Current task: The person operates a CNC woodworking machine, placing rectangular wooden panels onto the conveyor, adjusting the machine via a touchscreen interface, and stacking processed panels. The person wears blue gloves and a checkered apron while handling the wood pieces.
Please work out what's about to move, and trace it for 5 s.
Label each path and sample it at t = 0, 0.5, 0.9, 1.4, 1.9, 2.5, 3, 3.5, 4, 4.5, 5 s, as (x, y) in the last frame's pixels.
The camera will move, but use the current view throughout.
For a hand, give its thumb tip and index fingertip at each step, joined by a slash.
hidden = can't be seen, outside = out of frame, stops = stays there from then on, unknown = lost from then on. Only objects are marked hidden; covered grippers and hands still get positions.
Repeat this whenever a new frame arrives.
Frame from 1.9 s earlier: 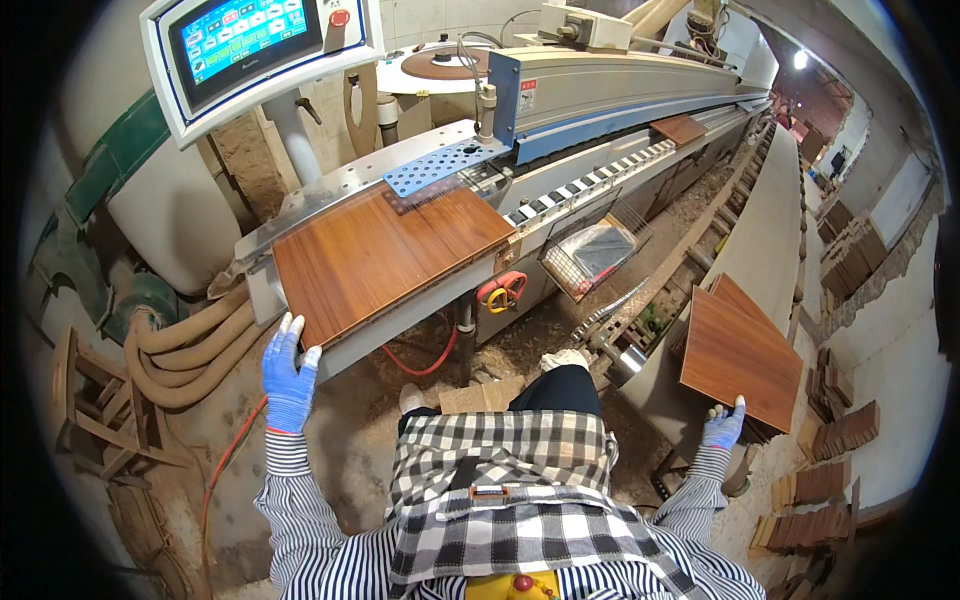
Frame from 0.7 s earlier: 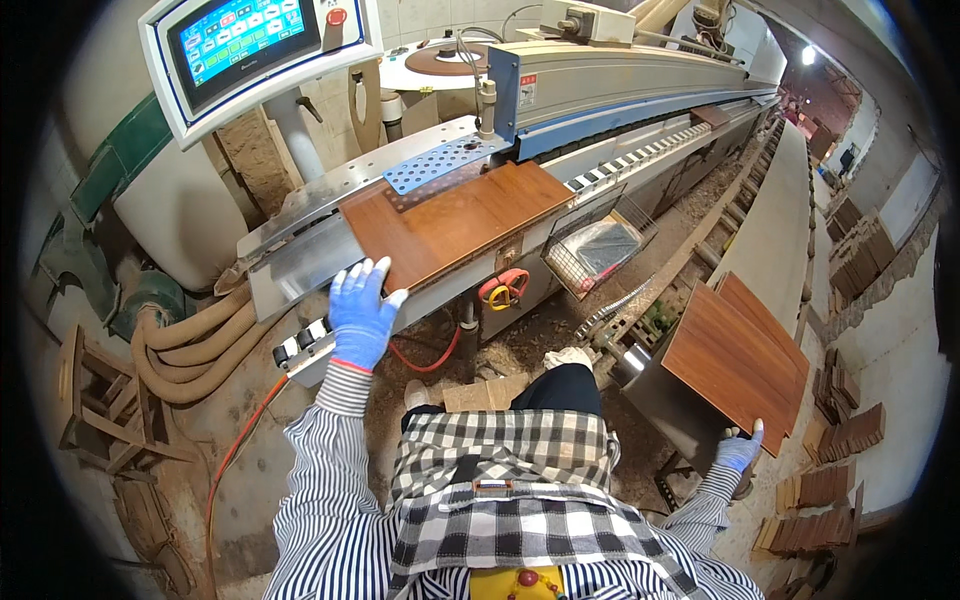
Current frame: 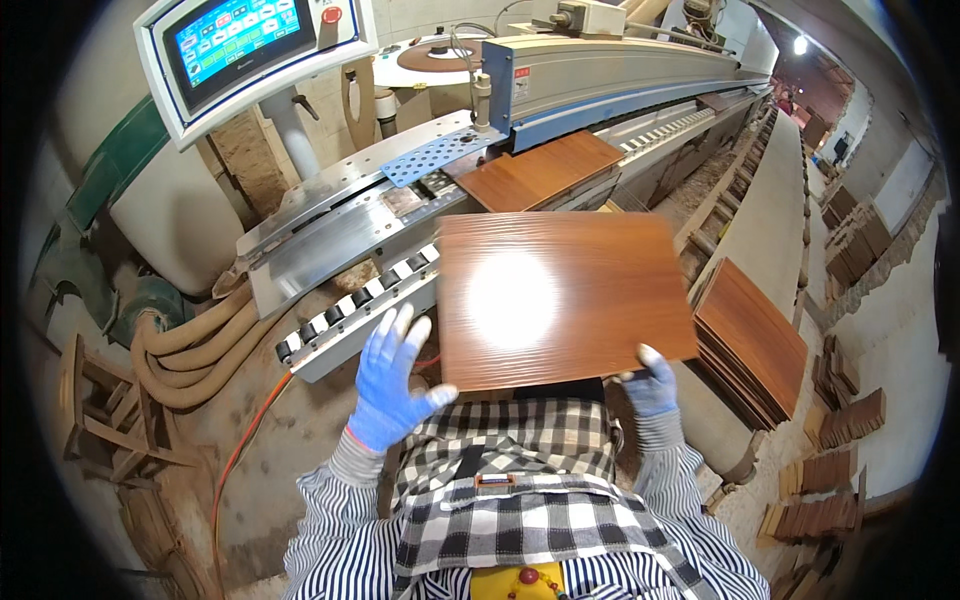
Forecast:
brown wood-grain panel: (562, 297) (379, 272) (381, 248) (418, 233) (418, 234) (400, 244) (400, 243) (438, 217) (498, 193) (677, 111) (677, 111)
brown wood-grain panel: (753, 333) (753, 333) (753, 333) (768, 334) (763, 339) (728, 355) (726, 353) (728, 353) (723, 357) (552, 295) (388, 271)
left hand: (456, 386)/(422, 320) (347, 365)/(313, 329) (345, 327)/(307, 297) (334, 328)/(298, 295) (336, 326)/(301, 294) (321, 336)/(299, 308) (320, 338)/(301, 309) (365, 308)/(345, 277) (426, 273)/(416, 238) (458, 396)/(428, 333) (347, 364)/(314, 328)
right hand: (645, 348)/(634, 344) (521, 301)/(506, 285) (693, 333)/(692, 302) (691, 351)/(693, 340) (747, 375)/(734, 384) (727, 388)/(716, 387) (738, 395)/(726, 394) (751, 407)/(740, 402) (746, 411)/(740, 408) (632, 342)/(620, 337) (513, 296)/(493, 286)

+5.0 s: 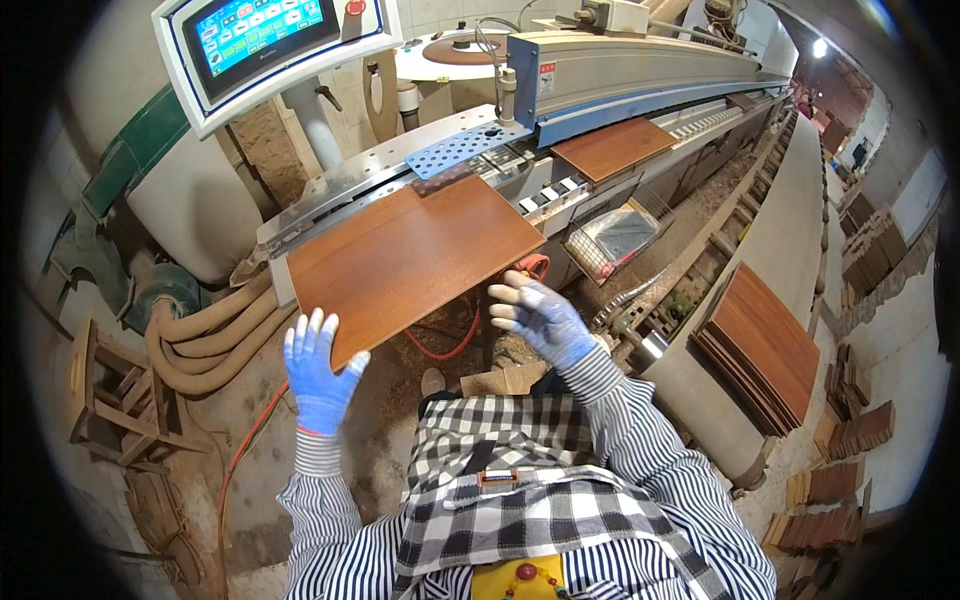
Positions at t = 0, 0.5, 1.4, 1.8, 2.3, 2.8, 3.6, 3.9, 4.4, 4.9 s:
brown wood-grain panel: (408, 262) (407, 239) (404, 235) (403, 236) (403, 238) (407, 235) (494, 192) (309, 32) stops
brown wood-grain panel: (768, 336) (768, 336) (770, 336) (748, 345) (745, 348) (745, 348) (742, 350) (680, 293) (335, 291) (274, 227)
left hand: (364, 356)/(330, 320) (359, 317)/(318, 288) (362, 319)/(319, 290) (356, 321)/(318, 292) (332, 335)/(316, 308) (333, 332)/(319, 305) (441, 269)/(424, 232) (470, 315)/(443, 260) (351, 398)/(313, 361) (351, 347)/(302, 312)
right hand: (532, 290)/(512, 280) (706, 329)/(708, 301) (767, 370)/(751, 375) (743, 380)/(730, 383) (750, 390)/(736, 391) (752, 391)/(737, 391) (761, 399)/(754, 397) (734, 359)/(726, 352) (450, 303)/(444, 305) (407, 123)/(404, 104)

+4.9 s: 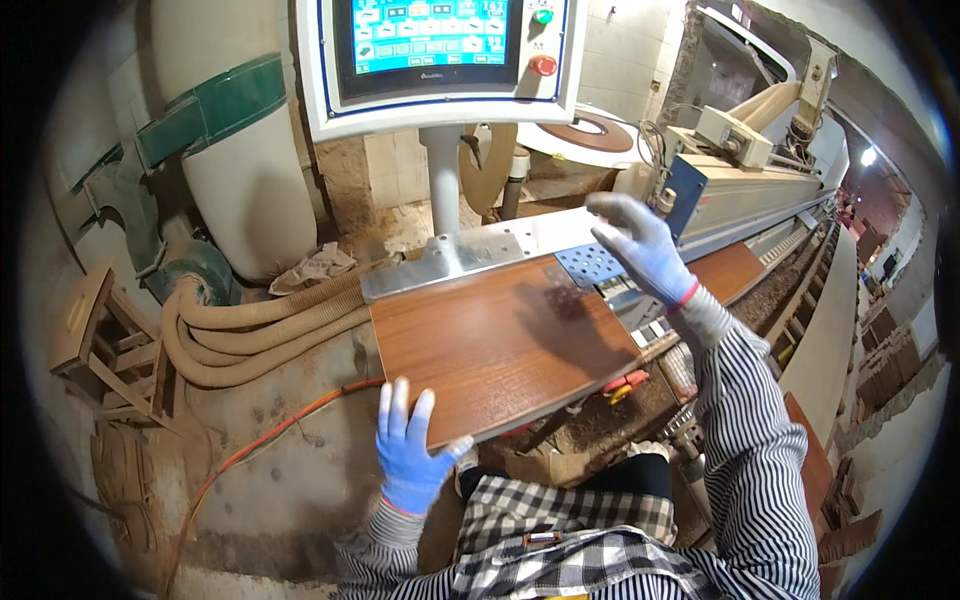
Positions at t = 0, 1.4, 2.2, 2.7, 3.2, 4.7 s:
brown wood-grain panel: (499, 345) (484, 352) stops
left hand: (467, 441)/(421, 396) (465, 457)/(395, 407) stops
right hand: (594, 232)/(592, 208) (463, 111)/(459, 79) (456, 103)/(451, 75) (437, 103)/(431, 71) (420, 95)/(414, 61) (418, 89)/(417, 59)

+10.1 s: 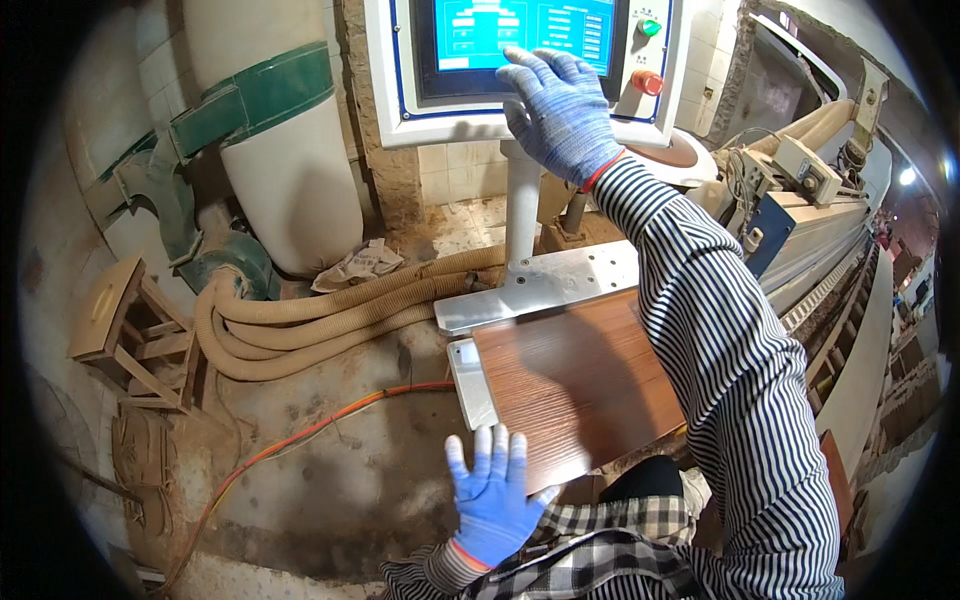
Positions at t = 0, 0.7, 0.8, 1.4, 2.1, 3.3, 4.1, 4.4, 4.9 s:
brown wood-grain panel: (585, 390) (824, 263) stops
brown wood-grain panel: (835, 477) (835, 477) (835, 477) (835, 477) (835, 477) (835, 477) (808, 492) (809, 522) (761, 465)
left hand: (557, 486)/(515, 443) (644, 448)/(644, 400) (644, 451)/(646, 404) (633, 459)/(638, 413) (633, 461)/(633, 420) (625, 448)/(630, 412) (538, 398)/(512, 390) (533, 402)/(509, 396) (646, 512)/(642, 456)
right hand: (516, 101)/(508, 69) (534, 119)/(525, 81) (536, 117)/(527, 79) (534, 98)/(531, 64) (598, 112)/(599, 83) (760, 522)/(776, 503) (825, 549)/(818, 563) (800, 591)/(794, 591) (799, 539)/(795, 527)

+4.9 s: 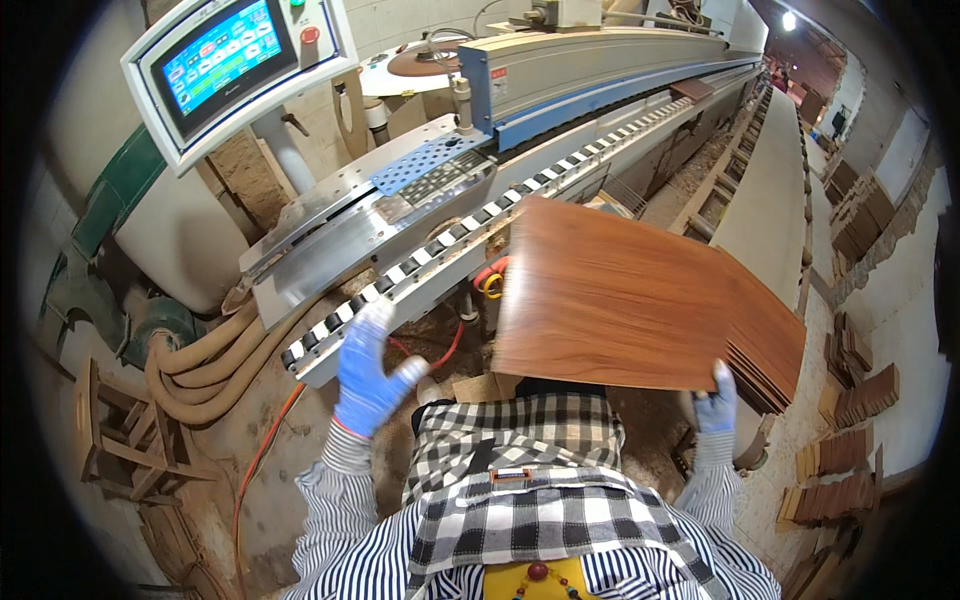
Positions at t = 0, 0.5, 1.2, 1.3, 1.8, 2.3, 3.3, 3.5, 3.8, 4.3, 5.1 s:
brown wood-grain panel: (618, 297) (362, 284) (359, 255) (364, 255) (416, 226) (479, 191) (552, 134) stops
brown wood-grain panel: (761, 322) (761, 322) (761, 322) (761, 322) (761, 322) (750, 314) (766, 352) (765, 353) (732, 332) (379, 314) (353, 261)
left hand: (422, 362)/(386, 307) (344, 379)/(311, 342) (317, 358)/(295, 335) (317, 356)/(297, 333) (361, 319)/(337, 292) (410, 286)/(391, 252) (413, 287)/(398, 259) (411, 289)/(399, 262) (404, 320)/(387, 290) (415, 401)/(379, 354) (332, 343)/(297, 319)
right hand: (719, 368)/(709, 355) (518, 249)/(504, 260) (586, 363)/(579, 358) (587, 361)/(579, 356) (594, 361)/(584, 355) (763, 358)/(770, 350) (786, 424)/(782, 424) (776, 426)/(771, 425) (764, 418)/(756, 409) (588, 297)/(571, 291) (561, 388)/(559, 375)

